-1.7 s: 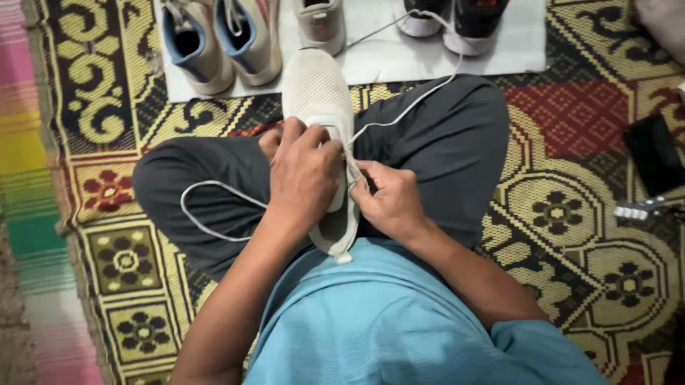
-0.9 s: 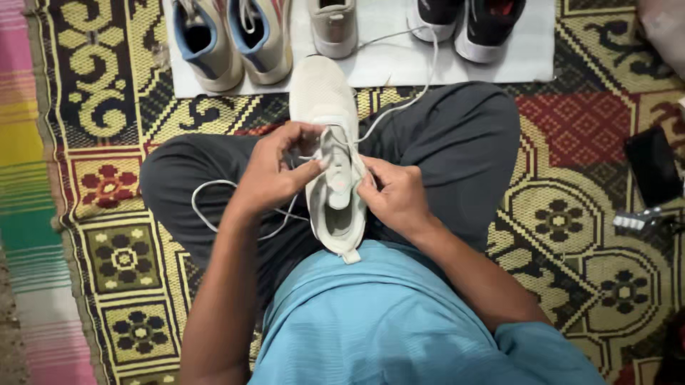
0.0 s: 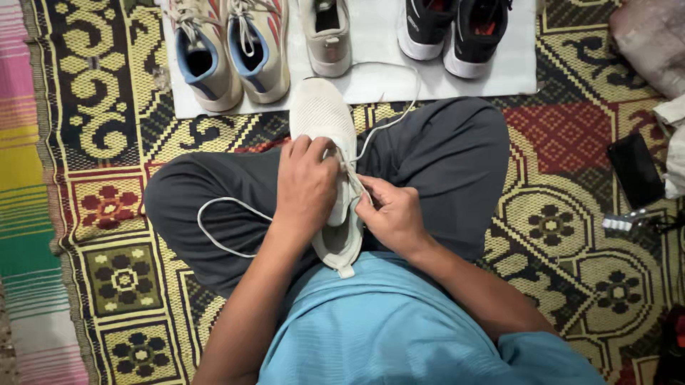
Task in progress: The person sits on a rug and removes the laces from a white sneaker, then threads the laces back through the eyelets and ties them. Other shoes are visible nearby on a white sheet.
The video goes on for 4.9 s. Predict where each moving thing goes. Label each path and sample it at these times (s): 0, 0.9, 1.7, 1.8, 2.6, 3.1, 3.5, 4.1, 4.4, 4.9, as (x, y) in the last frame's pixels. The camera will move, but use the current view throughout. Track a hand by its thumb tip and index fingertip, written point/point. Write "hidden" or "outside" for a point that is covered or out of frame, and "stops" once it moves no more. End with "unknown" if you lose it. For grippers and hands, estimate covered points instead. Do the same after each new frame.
white mesh sneaker: (330, 174) (326, 174) (328, 173) (329, 176) (332, 172) (336, 171) (335, 173) (341, 172) stops
white shoelace: (230, 205) (287, 177) (229, 211) (232, 213) (268, 170) (237, 210) (234, 213) (240, 214) (240, 212) (302, 180)
left hand: (341, 171)/(339, 161) (238, 170)/(237, 170) (325, 163)/(322, 162) (327, 161)/(324, 160) (157, 135)/(150, 135) (342, 160)/(341, 157) (351, 168)/(347, 161) (360, 163)/(355, 157) (361, 168)/(353, 161) (279, 133)/(276, 132)
right hand: (359, 194)/(357, 174) (364, 188)/(361, 169) (352, 195)/(352, 171) (353, 195)/(353, 173) (365, 186)/(362, 164) (364, 191)/(361, 164) (365, 187)/(364, 166) (363, 164)/(370, 158) (372, 162)/(374, 166) (369, 165)/(372, 165)

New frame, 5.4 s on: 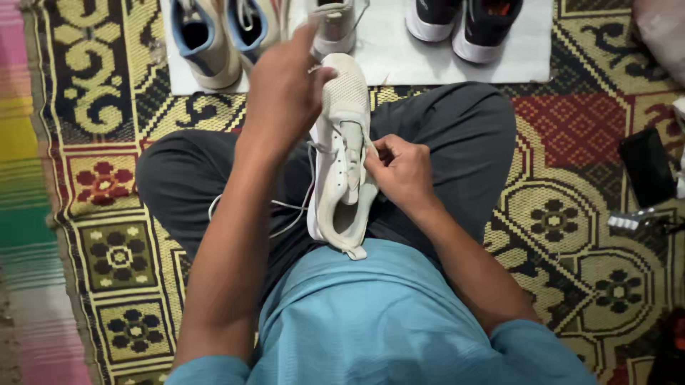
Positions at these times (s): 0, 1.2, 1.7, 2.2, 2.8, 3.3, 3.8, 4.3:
white mesh sneaker: (341, 156) (342, 151) (342, 152) (343, 152) (353, 145) (355, 145) (364, 138) (368, 138)
white shoelace: (300, 198) (256, 188) (236, 203) (279, 196) (280, 192) (238, 187) (280, 183) (290, 175)
left hand: (337, 75)/(323, 33) (214, 185)/(214, 186) (340, 156)/(330, 140) (292, 157)/(298, 158) (255, 209)/(237, 176) (353, 162)/(353, 141) (280, 133)/(282, 129) (248, 140)/(255, 143)
right hand: (367, 149)/(371, 146) (374, 149)/(383, 149) (368, 149)/(379, 146) (371, 151)/(380, 146) (382, 148)/(392, 145) (378, 149)/(389, 143) (387, 141)/(397, 140) (390, 144)/(405, 134)

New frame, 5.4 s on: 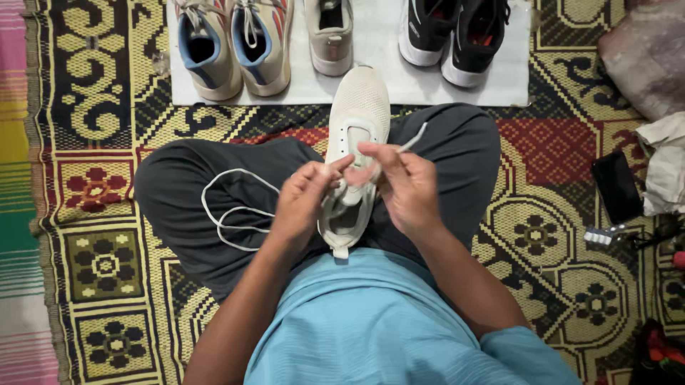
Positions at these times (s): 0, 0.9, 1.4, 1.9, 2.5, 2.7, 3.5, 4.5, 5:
white mesh sneaker: (354, 158) (359, 154) (153, 75) (200, 111) (345, 157) (349, 159) (349, 161) (354, 159) (354, 159)
white shoelace: (252, 209) (368, 202) (369, 138) (413, 170) (401, 183) (402, 183) (399, 185) (399, 177) (399, 175)
left hand: (324, 166)/(335, 172) (354, 148)/(356, 141) (167, 102)/(182, 81) (184, 126)/(207, 109) (337, 150)/(339, 141) (346, 150)/(323, 125) (355, 145)/(320, 119) (365, 152)/(319, 116) (366, 152)/(319, 116)
right hand: (390, 152)/(366, 148) outside/(679, 181) outside/(668, 174) (515, 138)/(502, 136) (388, 147)/(383, 145) (391, 135)/(388, 132) stops

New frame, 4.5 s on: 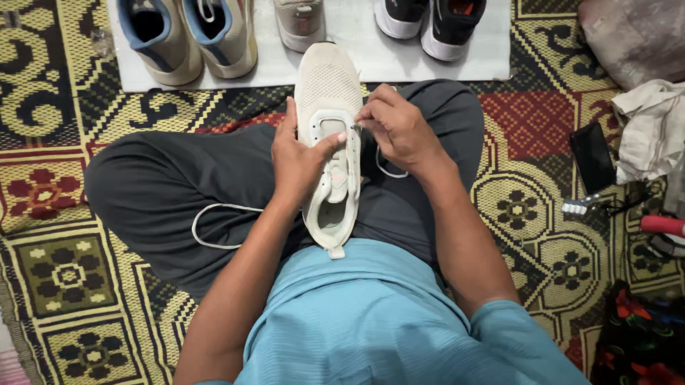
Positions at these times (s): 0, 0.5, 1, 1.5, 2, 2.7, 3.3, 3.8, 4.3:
white shoelace: (380, 166) (380, 163) (226, 212) (222, 214) (227, 218) (222, 216) (223, 217) (230, 216) (230, 216)
left hand: (342, 138)/(288, 98) (343, 139)/(287, 98) (346, 139)/(289, 99) (350, 144)/(290, 99) (349, 150)/(290, 97) (354, 145)/(342, 134) (354, 141)/(347, 133) (343, 166)/(342, 157) (342, 174)/(339, 169)
right hand: (368, 124)/(363, 118) (368, 123)/(362, 116) (366, 124)/(361, 121) (365, 129)/(366, 123) (357, 144)/(365, 131) (360, 143)/(361, 124) (358, 145)/(364, 119) (356, 150)/(379, 119) (358, 166)/(352, 153)

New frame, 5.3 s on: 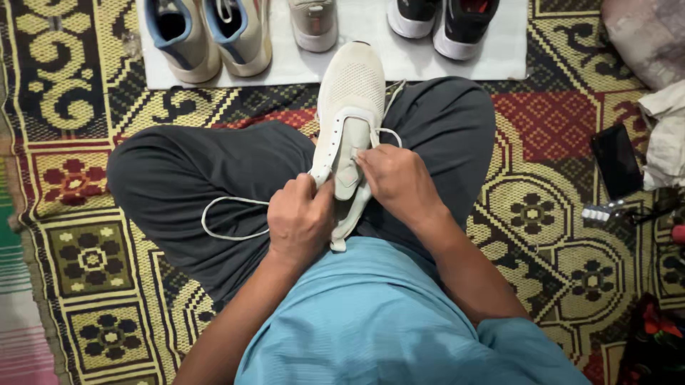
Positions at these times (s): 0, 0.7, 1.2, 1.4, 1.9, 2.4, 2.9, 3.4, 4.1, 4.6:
white mesh sneaker: (348, 144) (343, 141) (339, 139) (342, 142) (345, 139) (345, 138) (346, 140) (340, 141) (333, 133) (338, 141)
left hand: (326, 195)/(327, 189) (354, 184)/(342, 175) (335, 172)/(341, 170) (334, 169)/(342, 166) (341, 174)/(340, 168) (343, 176)/(343, 173) (347, 179)/(338, 180) (344, 178)/(337, 177) (322, 162)/(312, 179) (345, 128)/(336, 108)
right hand: (358, 159)/(364, 161) (353, 159)/(355, 154) (357, 154)/(362, 150) (357, 153)/(361, 148) (357, 151)/(358, 143) (359, 149)/(364, 142) (353, 149)/(349, 130) (335, 141)/(340, 138) (324, 107)/(330, 115) (339, 97)/(339, 103)

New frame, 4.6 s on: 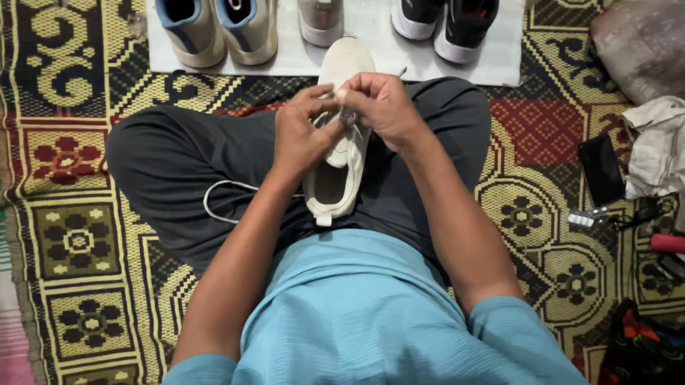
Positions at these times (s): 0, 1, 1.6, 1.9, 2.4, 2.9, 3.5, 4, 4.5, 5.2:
white mesh sneaker: (339, 134) (337, 143) (335, 144) (336, 141) (333, 141) (336, 143) (344, 153) (344, 153) (346, 144) (345, 132)
white shoelace: (228, 196) (311, 140) (322, 158) (282, 195) (266, 201) (290, 216) (308, 233) (395, 229) (402, 189) (372, 188)
left hand: (346, 122)/(339, 103) (283, 134)/(294, 137) (294, 154)/(301, 159) (195, 247)/(210, 245) (173, 238)/(189, 242) (163, 216)/(167, 221) (290, 348)/(311, 316) (343, 161)/(349, 144) (321, 170)/(311, 154) (313, 165)/(315, 161)
right hand: (342, 92)/(342, 98) (366, 134)/(379, 114) (333, 177)/(357, 129) (333, 176)/(361, 131) (331, 178)/(360, 128) (337, 173)/(356, 135) outside/(267, 270) (534, 163)/(521, 157) (520, 29)/(521, 23) (346, 142)/(339, 135)

